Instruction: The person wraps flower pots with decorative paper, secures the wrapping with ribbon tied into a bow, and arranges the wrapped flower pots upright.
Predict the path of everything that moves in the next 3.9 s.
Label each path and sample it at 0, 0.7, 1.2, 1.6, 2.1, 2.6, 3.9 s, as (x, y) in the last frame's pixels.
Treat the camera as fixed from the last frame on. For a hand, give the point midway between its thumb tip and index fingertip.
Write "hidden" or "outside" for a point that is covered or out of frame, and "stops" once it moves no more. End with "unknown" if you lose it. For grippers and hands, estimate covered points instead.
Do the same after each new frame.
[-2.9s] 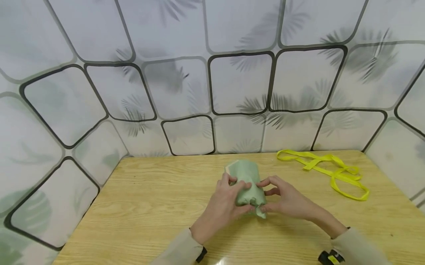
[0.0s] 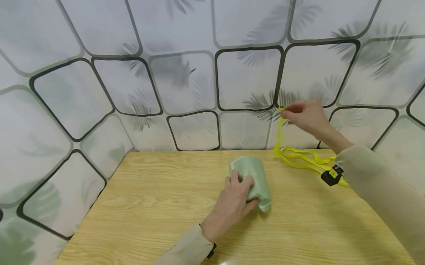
yellow ribbon: (297, 157) (312, 158) (303, 180) (303, 180) (303, 180) (303, 180) (300, 178)
left hand: (254, 195) (255, 194) (254, 192) (253, 194) (243, 194) (242, 194) (216, 176)
right hand: (280, 111) (209, 131) (253, 168) (256, 193) (253, 195) (249, 200) (243, 190)

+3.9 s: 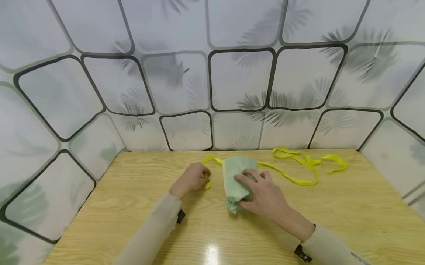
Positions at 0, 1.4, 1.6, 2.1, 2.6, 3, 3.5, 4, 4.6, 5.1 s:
yellow ribbon: (291, 177) (268, 175) (268, 175) (268, 171) (221, 161) (220, 163) (219, 165) (218, 165) stops
left hand: (210, 177) (174, 148) (169, 149) (157, 153) (145, 158) (136, 160) (136, 165) unknown

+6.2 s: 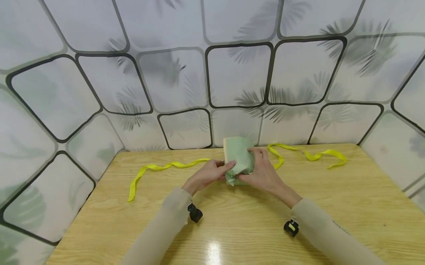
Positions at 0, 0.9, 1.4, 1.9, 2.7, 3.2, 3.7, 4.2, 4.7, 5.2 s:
flower pot wrapped in green paper: (238, 160) (239, 166) (241, 177) (240, 180) stops
yellow ribbon: (205, 160) (205, 160) (205, 160) (205, 160) (205, 160) (221, 180) (220, 180) (219, 179) (218, 177) (215, 176)
left hand: (234, 163) (237, 173) (238, 184) (238, 185) (185, 170) (143, 182) (161, 186) (185, 169) (194, 163) (204, 156)
right hand: (243, 162) (243, 169) (245, 181) (239, 185) stops

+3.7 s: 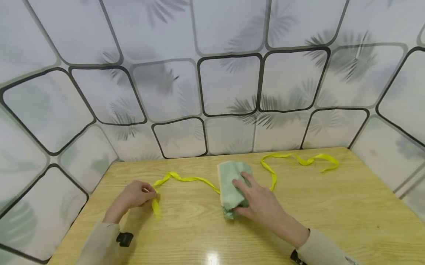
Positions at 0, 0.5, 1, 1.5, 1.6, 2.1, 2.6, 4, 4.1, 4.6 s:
yellow ribbon: (214, 187) (212, 185) (212, 184) (210, 183) (209, 182) (233, 175) (236, 174) (237, 175) (239, 177) (247, 178)
left hand: (157, 195) (180, 177) (189, 171) (198, 164) (204, 161) (231, 169) (227, 194) (238, 201) stops
right hand: (233, 195) (233, 195) (233, 195) (233, 194) (233, 194) (233, 195) (234, 196) (245, 177) (247, 178) (259, 179)

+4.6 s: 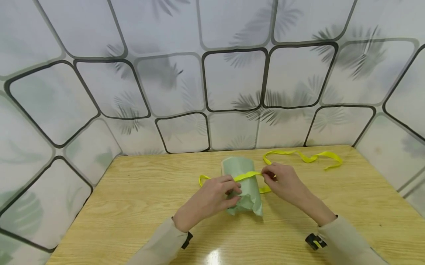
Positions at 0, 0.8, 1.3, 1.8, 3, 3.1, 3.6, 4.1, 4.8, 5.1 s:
yellow ribbon: (250, 174) (265, 176) (270, 175) (273, 176) (272, 172) (271, 171) (263, 176) (263, 176) (251, 184) (256, 186)
right hand: (262, 176) (289, 175) (303, 177) (315, 180) (337, 180) (339, 180) (331, 180) (261, 169) (256, 185) (261, 187)

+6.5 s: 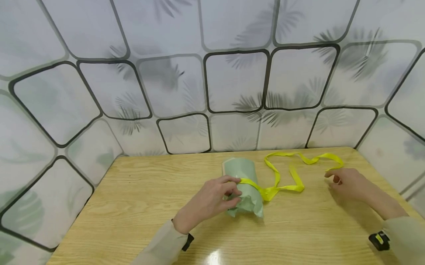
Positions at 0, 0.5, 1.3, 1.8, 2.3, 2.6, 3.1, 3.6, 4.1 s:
yellow ribbon: (272, 191) (271, 190) (273, 189) (268, 190) (262, 191) (261, 177) (262, 174) stops
left hand: (240, 198) (240, 198) (241, 198) (241, 198) (240, 198) (240, 198) (240, 197) (234, 185) (228, 172)
right hand: (326, 180) (336, 171) (281, 154) (240, 160) (244, 166) (249, 189) (244, 199) (239, 194) (239, 194)

